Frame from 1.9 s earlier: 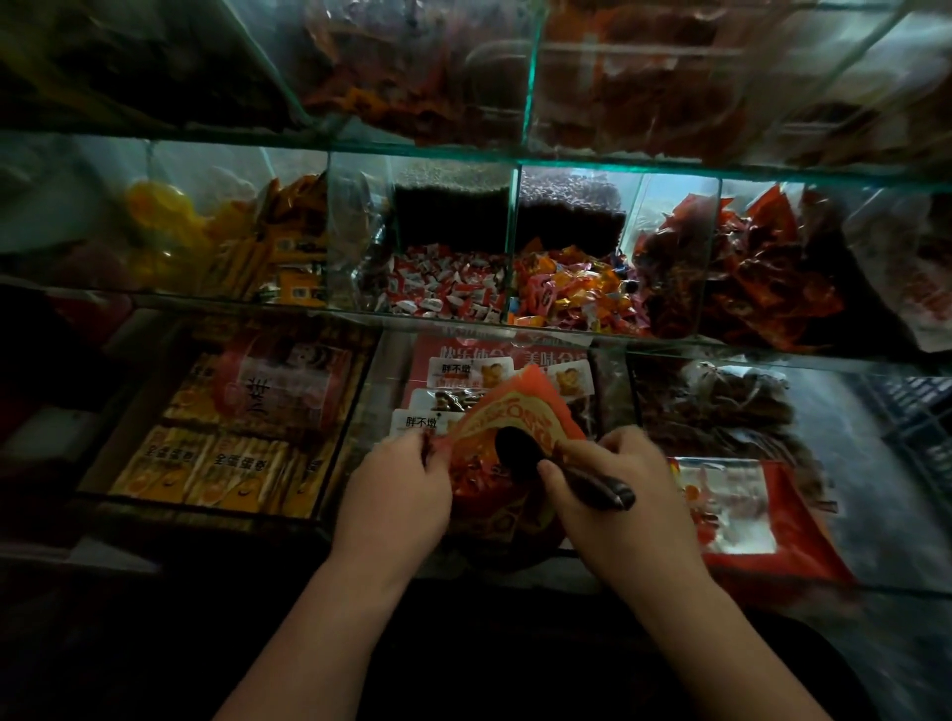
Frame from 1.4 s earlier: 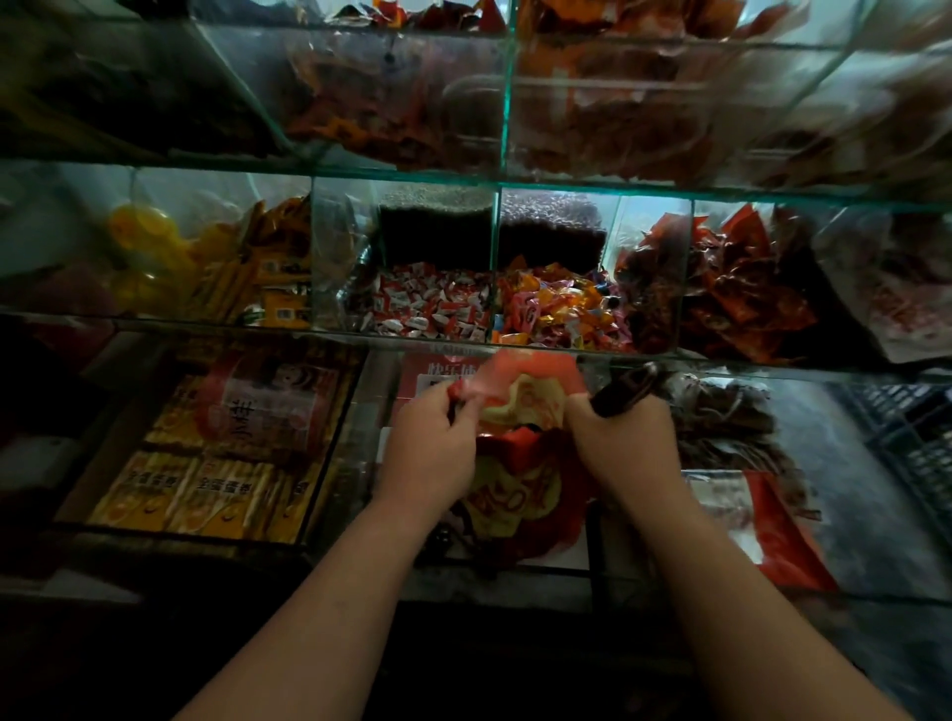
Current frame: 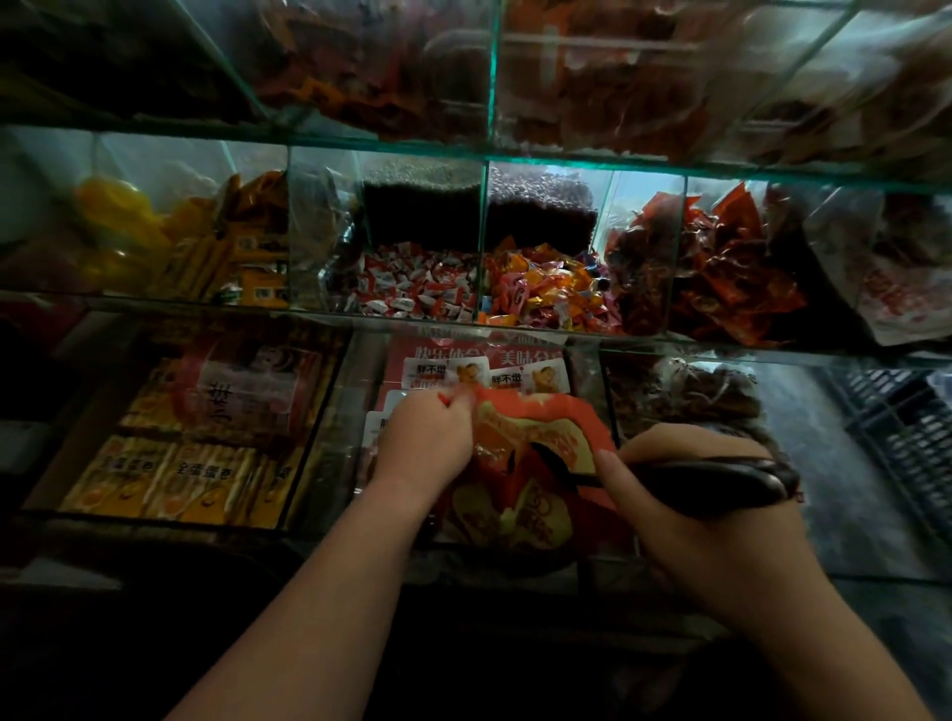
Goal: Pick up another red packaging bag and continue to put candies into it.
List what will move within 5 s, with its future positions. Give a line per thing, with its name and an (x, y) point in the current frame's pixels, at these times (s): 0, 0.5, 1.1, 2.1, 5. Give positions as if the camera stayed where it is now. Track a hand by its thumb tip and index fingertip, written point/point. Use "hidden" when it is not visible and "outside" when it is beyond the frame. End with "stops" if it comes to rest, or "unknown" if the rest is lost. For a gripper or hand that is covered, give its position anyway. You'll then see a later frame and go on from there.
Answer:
red candy bag: (524, 476) (522, 465) (505, 436) (521, 469) (513, 476)
metal ladle with black handle: (647, 485) (605, 464) (589, 418) (560, 490) (816, 326)
scoop of wrapped candies: hidden hidden hidden (515, 484) (630, 253)
left hand: (466, 381)/(472, 432) (473, 337)/(479, 390) (452, 330)/(453, 386) (452, 435)/(447, 457) (591, 269)/(589, 232)
right hand: (600, 459)/(611, 490) (566, 449)/(568, 450) (569, 400)/(570, 429) (550, 486)/(547, 503) (859, 292)/(837, 308)

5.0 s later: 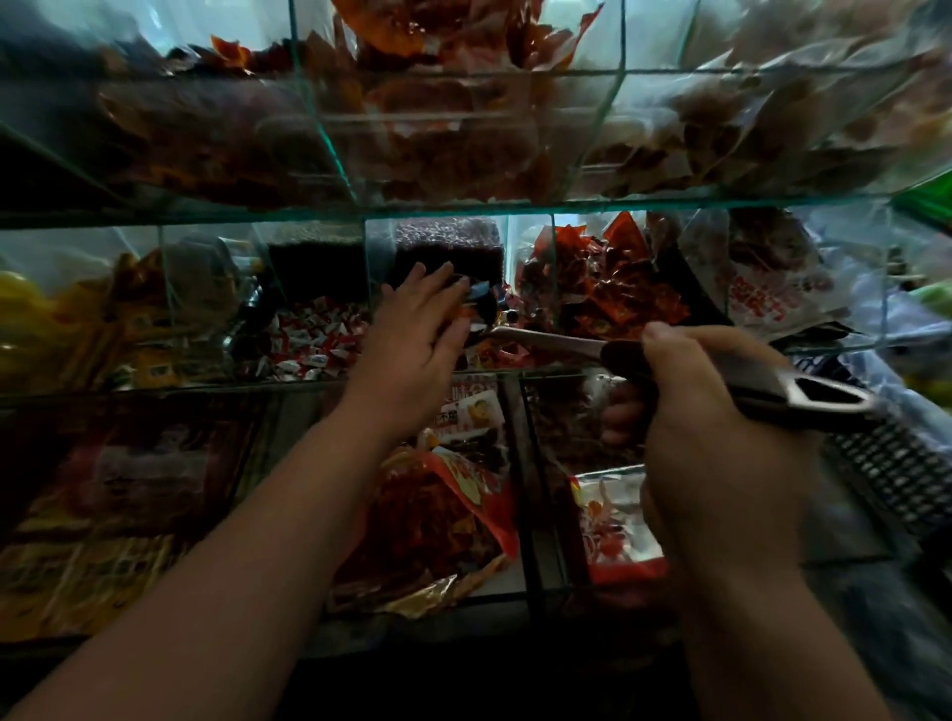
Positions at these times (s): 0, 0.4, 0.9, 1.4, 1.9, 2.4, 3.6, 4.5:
red candy bag: (431, 528) (431, 528) (431, 528) (428, 556) (438, 527) (432, 521) (437, 547) (441, 553)
metal ladle with black handle: (625, 357) (478, 330) (495, 415) (531, 587) (480, 543) (503, 528) (527, 542) (605, 501)
scoop of wrapped candies: (473, 302) (419, 323) hidden hidden hidden hidden hidden hidden
left hand: (462, 314)/(461, 277) (394, 341)/(386, 314) (374, 435)/(358, 437) (382, 515)/(335, 457) (376, 514)/(370, 543) (378, 501)/(373, 542) (409, 546)/(417, 545) (410, 457)/(398, 405)
right hand: (655, 321)/(636, 339) (467, 357)/(465, 339) unknown

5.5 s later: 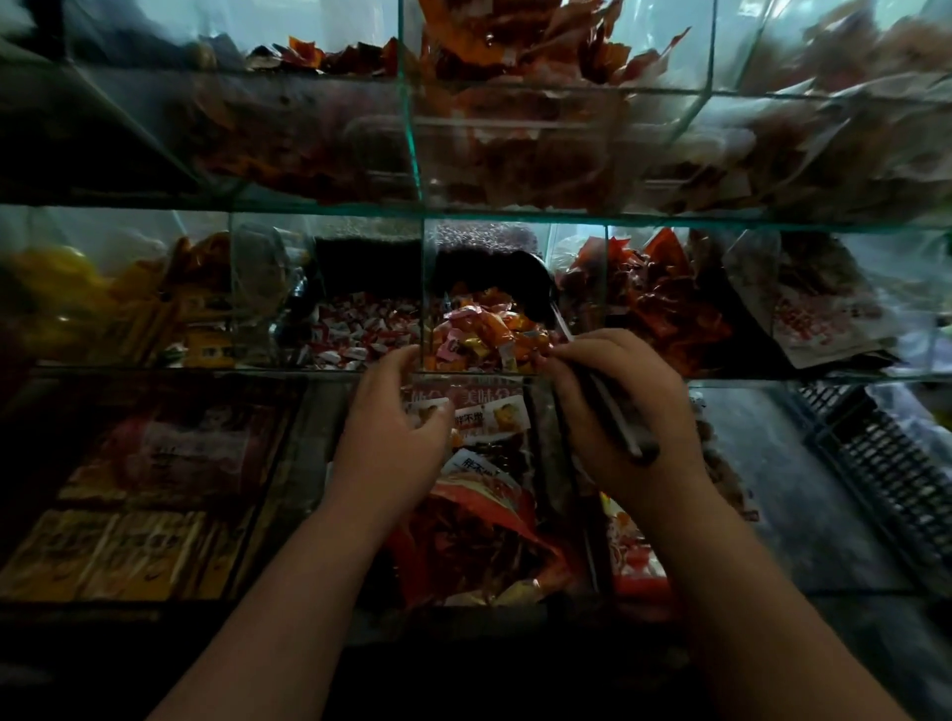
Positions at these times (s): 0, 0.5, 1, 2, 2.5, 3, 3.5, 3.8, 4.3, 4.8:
red candy bag: (476, 543) (476, 543) (463, 542) (462, 526) (477, 553) (479, 511) (453, 539) (447, 544) (451, 538) (465, 536)
metal ladle with black handle: (577, 354) (655, 500) (592, 570) (541, 535) (556, 555) (559, 530) (558, 527) (544, 556) (545, 530) (565, 522)
left hand: (451, 395)/(419, 341) (476, 513)/(376, 390) (420, 457)/(425, 467) (389, 502)/(386, 513) (438, 498)/(434, 499) (470, 610)/(492, 606) (439, 620)/(458, 618) (439, 608)/(458, 601) (434, 604)/(450, 595) (430, 603)/(448, 593)
right hand: (561, 377)/(556, 361) (677, 457)/(660, 472) (555, 610)/(557, 604) (534, 560)/(528, 554) (536, 557)/(542, 551) (549, 552)/(542, 538) (535, 518)/(537, 530) (526, 572)/(522, 566) (527, 538)/(529, 533) (551, 480)/(553, 489)

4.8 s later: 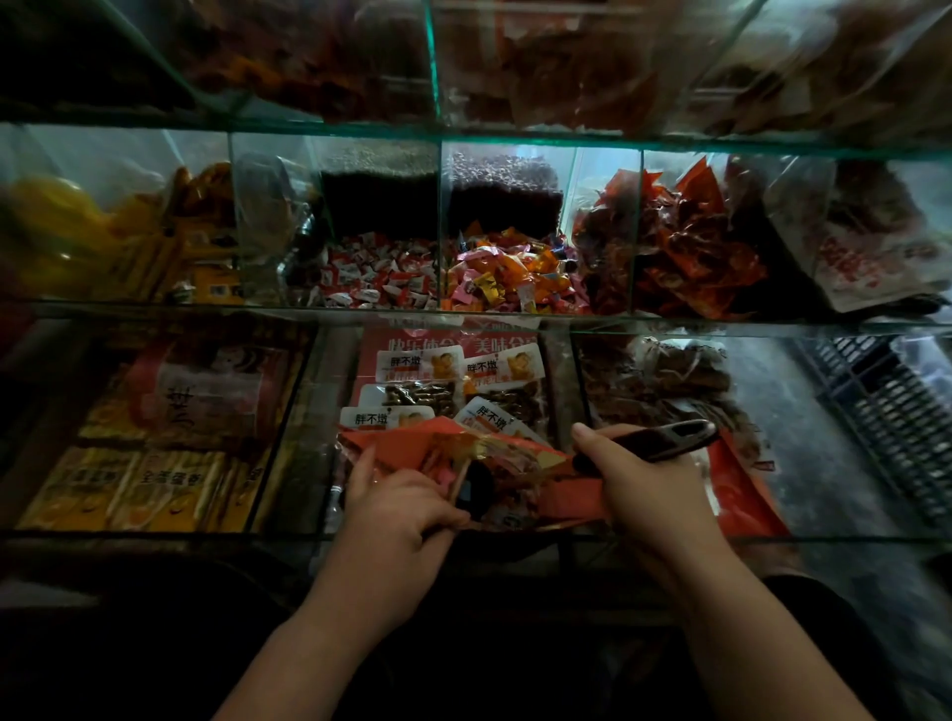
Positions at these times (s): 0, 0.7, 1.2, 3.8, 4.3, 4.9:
red candy bag: (483, 476) (502, 483) (496, 477) (483, 490) (481, 495) (481, 483)
metal ladle with black handle: (588, 462) (632, 464) (697, 463) (635, 497) (650, 459) (616, 485)
scoop of wrapped candies: (451, 479) (473, 481) (501, 460) (491, 267) stops
left hand: (449, 538)/(467, 529) (452, 473)/(448, 450) (509, 467)/(493, 424) (412, 484)/(383, 403) (452, 508)/(354, 366) (417, 543)/(341, 373)
right hand: (574, 420)/(576, 430) (621, 446)/(638, 444) (693, 423)/(704, 446) (601, 526)/(555, 488) (666, 473)/(634, 436) (592, 502)/(583, 496)

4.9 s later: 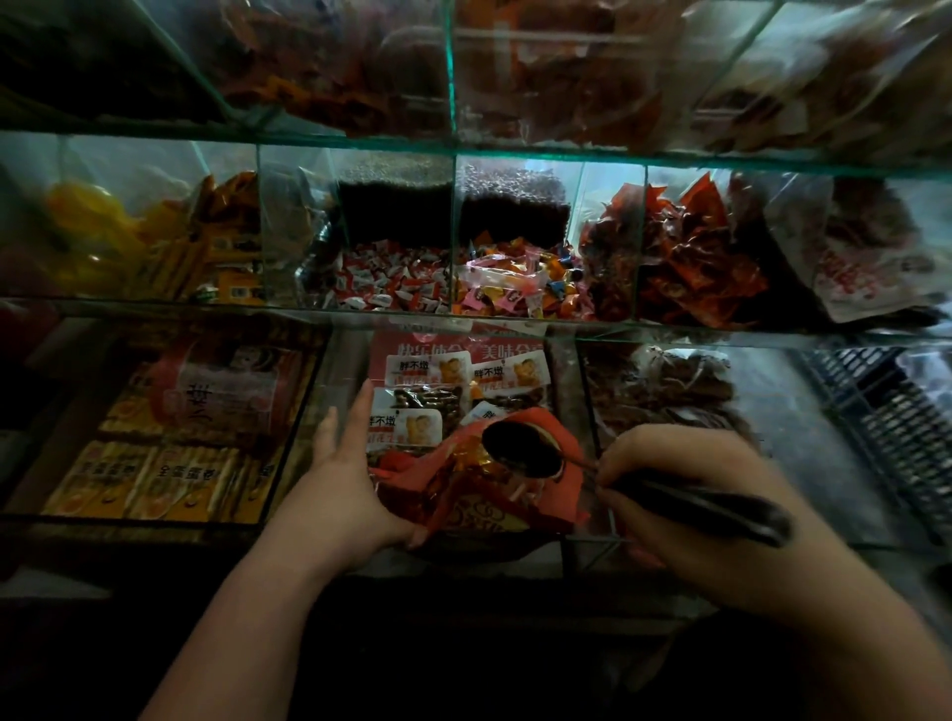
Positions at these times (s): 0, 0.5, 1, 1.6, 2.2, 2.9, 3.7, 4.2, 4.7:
red candy bag: (488, 479) (467, 485) (481, 466) (486, 444) (483, 454) (482, 462) (516, 458) (522, 463) (522, 463)
metal ladle with black handle: (617, 479) (598, 507) (553, 460) (546, 464) (538, 472) (568, 476) (642, 473) (707, 470) (751, 394)
scoop of wrapped candies: hidden hidden hidden hidden hidden (456, 484) (514, 468) (510, 439) (540, 340)
left hand: (425, 536)/(357, 370) (364, 432)/(282, 384) (424, 521)/(397, 385) (463, 477)/(413, 390) (414, 420)/(434, 412) (410, 422)/(427, 415) (495, 467)/(513, 454) (515, 448)/(494, 406) (534, 351)/(519, 312)
right hand: (594, 496)/(585, 489) (578, 518)/(560, 510) (540, 468)/(535, 453) (527, 465)/(531, 465) (516, 466)/(518, 473) (542, 448)/(544, 468) (639, 433)/(627, 440) (692, 429)/(705, 460) (775, 386)/(785, 390)

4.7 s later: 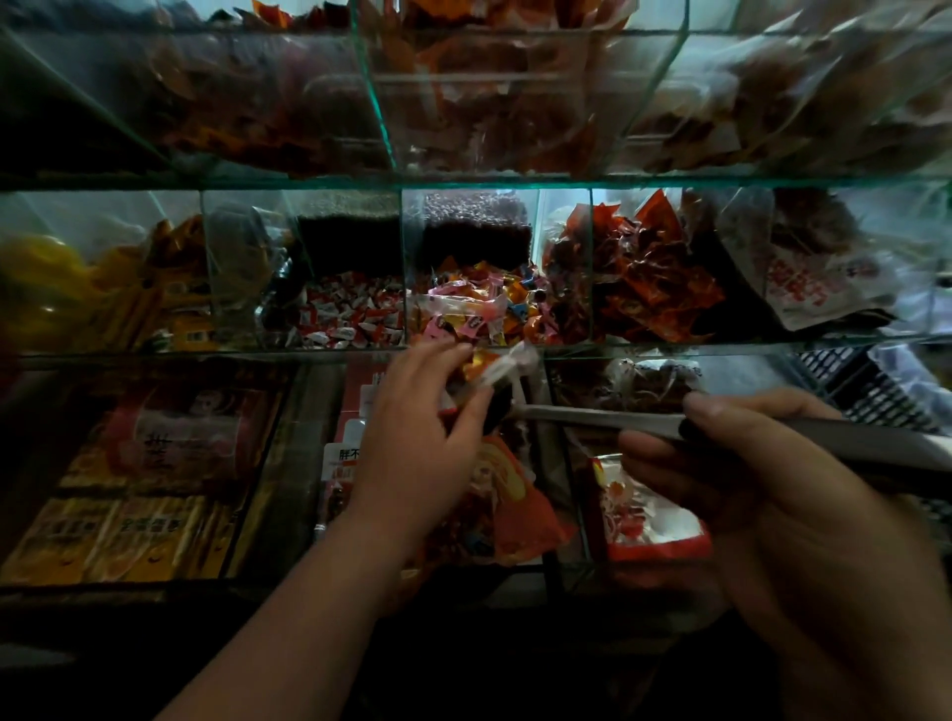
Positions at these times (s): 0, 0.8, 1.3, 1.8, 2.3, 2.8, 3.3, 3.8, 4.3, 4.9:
red candy bag: (491, 517) (491, 517) (491, 517) (441, 514) (410, 510) (409, 509) (422, 512) (473, 504) stops
metal ladle with black handle: (677, 427) (533, 278) (610, 338) (559, 524) (477, 517) (498, 508) (549, 510) (614, 514) (652, 530) (670, 503)
scoop of wrapped candies: (488, 372) (477, 283) stops
scoop of wrapped candies: hidden hidden hidden hidden hidden (395, 527) (408, 525) (437, 500) (459, 477) (461, 441)
left hand: (483, 382)/(469, 343) (456, 306)/(435, 271) (449, 345)/(433, 309) (366, 454)/(365, 478) (348, 462)/(362, 472) (351, 464)/(365, 472) (356, 462)/(366, 466) (432, 499)/(435, 475) (475, 484)/(439, 435) (463, 450)/(455, 419)
right hand: (698, 418)/(710, 420) (523, 311)/(514, 282) (573, 333)/(569, 333) (526, 508)/(523, 521) (460, 516)/(460, 521) (485, 495)/(481, 500) (565, 473)/(551, 495) (643, 482)/(621, 500) (671, 496)/(661, 513) (656, 488)/(680, 504)

